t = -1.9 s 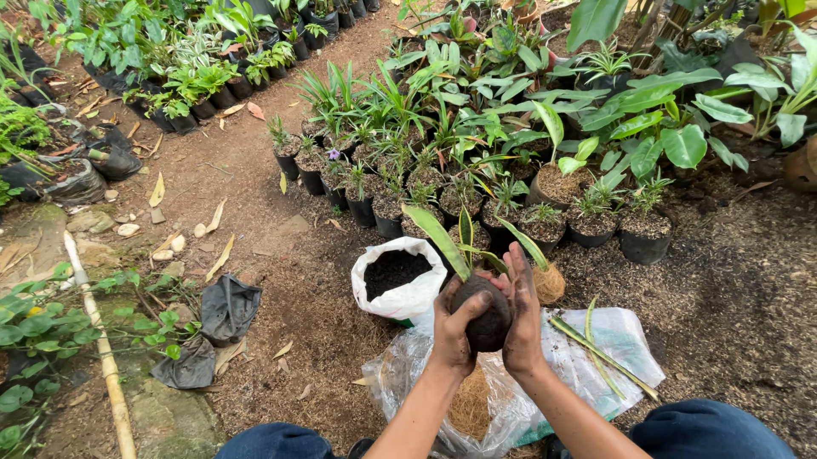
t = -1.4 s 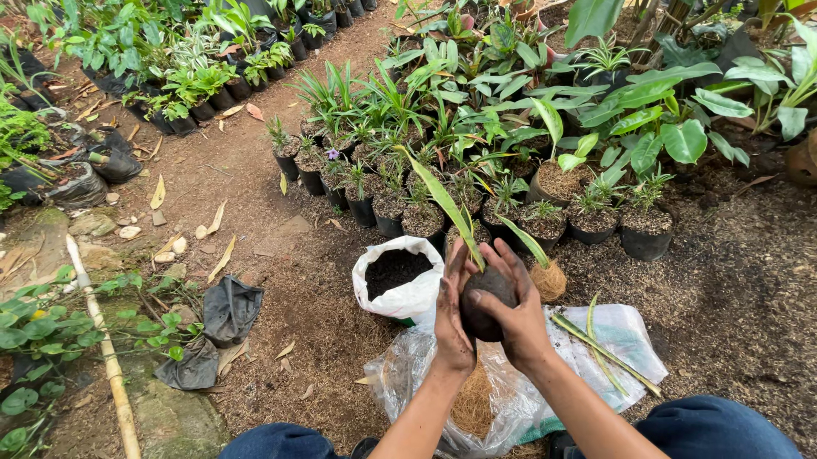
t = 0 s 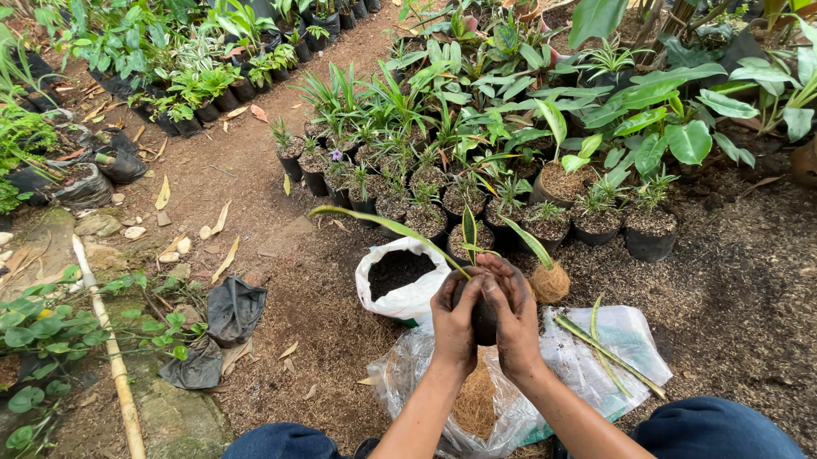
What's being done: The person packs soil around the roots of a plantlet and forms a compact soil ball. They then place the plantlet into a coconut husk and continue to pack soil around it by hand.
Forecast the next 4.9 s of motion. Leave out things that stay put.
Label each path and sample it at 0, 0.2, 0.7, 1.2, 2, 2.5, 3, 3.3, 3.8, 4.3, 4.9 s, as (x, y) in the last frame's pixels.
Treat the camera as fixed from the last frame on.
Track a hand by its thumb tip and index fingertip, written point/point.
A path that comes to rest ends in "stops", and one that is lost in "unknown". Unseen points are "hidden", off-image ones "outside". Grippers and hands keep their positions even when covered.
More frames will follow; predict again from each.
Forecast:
left hand: (478, 280)/(481, 273) (481, 281)/(484, 276) (447, 281)/(444, 251) (472, 284)/(482, 260) (472, 285)/(485, 261) (472, 281)/(485, 257) (489, 287)/(499, 274) (492, 284)/(498, 281) (427, 284)/(433, 247) (445, 290)/(446, 254) (451, 279)/(469, 249)
right hand: (488, 283)/(486, 259) (486, 283)/(485, 259) (484, 282)/(481, 266) (498, 285)/(485, 281) (496, 282)/(488, 281) (499, 281)/(493, 279) (523, 278)/(506, 258) (516, 276)/(502, 261) (465, 289)/(474, 272) (458, 303)/(475, 282) (475, 294)/(496, 252)

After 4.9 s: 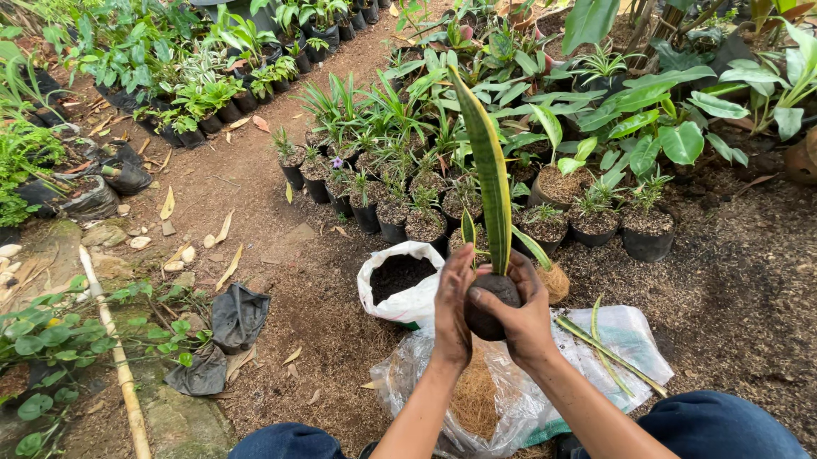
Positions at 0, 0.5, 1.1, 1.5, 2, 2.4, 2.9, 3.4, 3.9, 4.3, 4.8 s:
left hand: (450, 280)/(468, 250) (490, 294)/(493, 282) (488, 291)/(492, 280) (486, 287)/(489, 277) (485, 287)/(481, 285) (484, 284)/(478, 275) (483, 285)/(475, 270) (486, 288)/(488, 270) (485, 287)/(487, 273) (493, 291)/(485, 271) (499, 301)/(489, 272)
right hand: (473, 295)/(494, 253) (499, 281)/(498, 252) (498, 277)/(491, 263) (498, 274)/(493, 263) (495, 276)/(491, 264) (496, 275)/(492, 265) (497, 274)/(493, 264) (497, 273)/(497, 262) (502, 275)/(502, 260) (515, 273)/(513, 257) (520, 269)/(515, 253)

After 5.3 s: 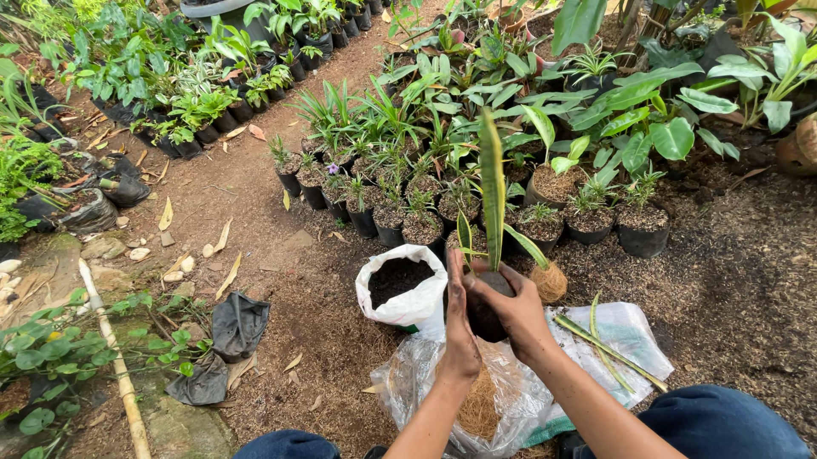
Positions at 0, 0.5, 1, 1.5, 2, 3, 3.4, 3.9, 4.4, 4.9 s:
snake plant with dark soil ball: (489, 305) (484, 314) (483, 316) (487, 320) (482, 316) (478, 308) (473, 307) (474, 312) (481, 315) (537, 305)
left hand: (454, 288)/(450, 252) (448, 276)/(464, 250) (462, 276)/(487, 266) (489, 294)/(496, 285) (463, 291)/(479, 280) (455, 273)/(479, 262) (455, 272)/(472, 268) (467, 284)/(470, 276) (430, 277)/(448, 262) (450, 300)/(460, 300)
right hand: (474, 283)/(475, 268) (467, 300)/(471, 287) (483, 281)/(491, 253) (505, 269)/(501, 250) (505, 266)/(497, 248) (485, 280)/(487, 256) (471, 289)/(482, 256) (477, 284)/(478, 262) (465, 302)/(467, 290) (531, 285)/(543, 283)

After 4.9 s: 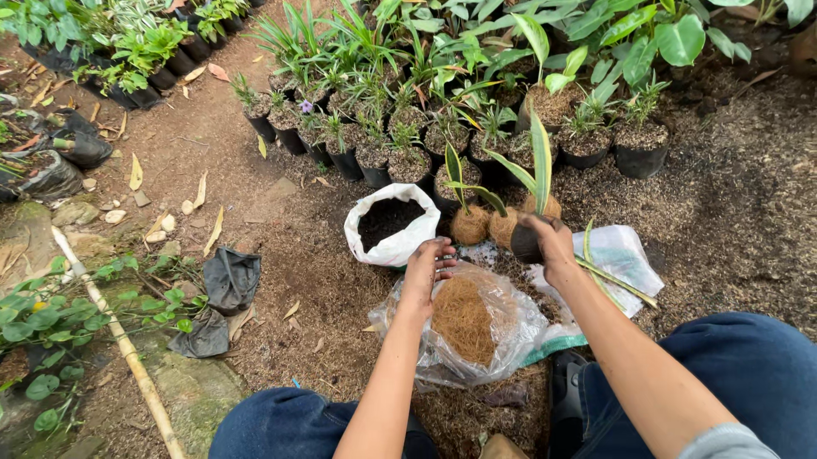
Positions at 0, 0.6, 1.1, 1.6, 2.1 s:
snake plant with dark soil ball: (530, 240) (516, 267) stops
clump of loose brown coconut fiber: (463, 319) (463, 319) (457, 342) (479, 329) (491, 326)
left hand: (439, 242)/(449, 241) (454, 300)/(458, 297) (441, 308)/(441, 289) (446, 282)/(456, 281) (470, 286)/(466, 282)
right hand: (522, 219)/(535, 216) (524, 246)/(537, 239) (479, 331)/(469, 294) (478, 292)/(471, 289) (494, 277)/(480, 274)

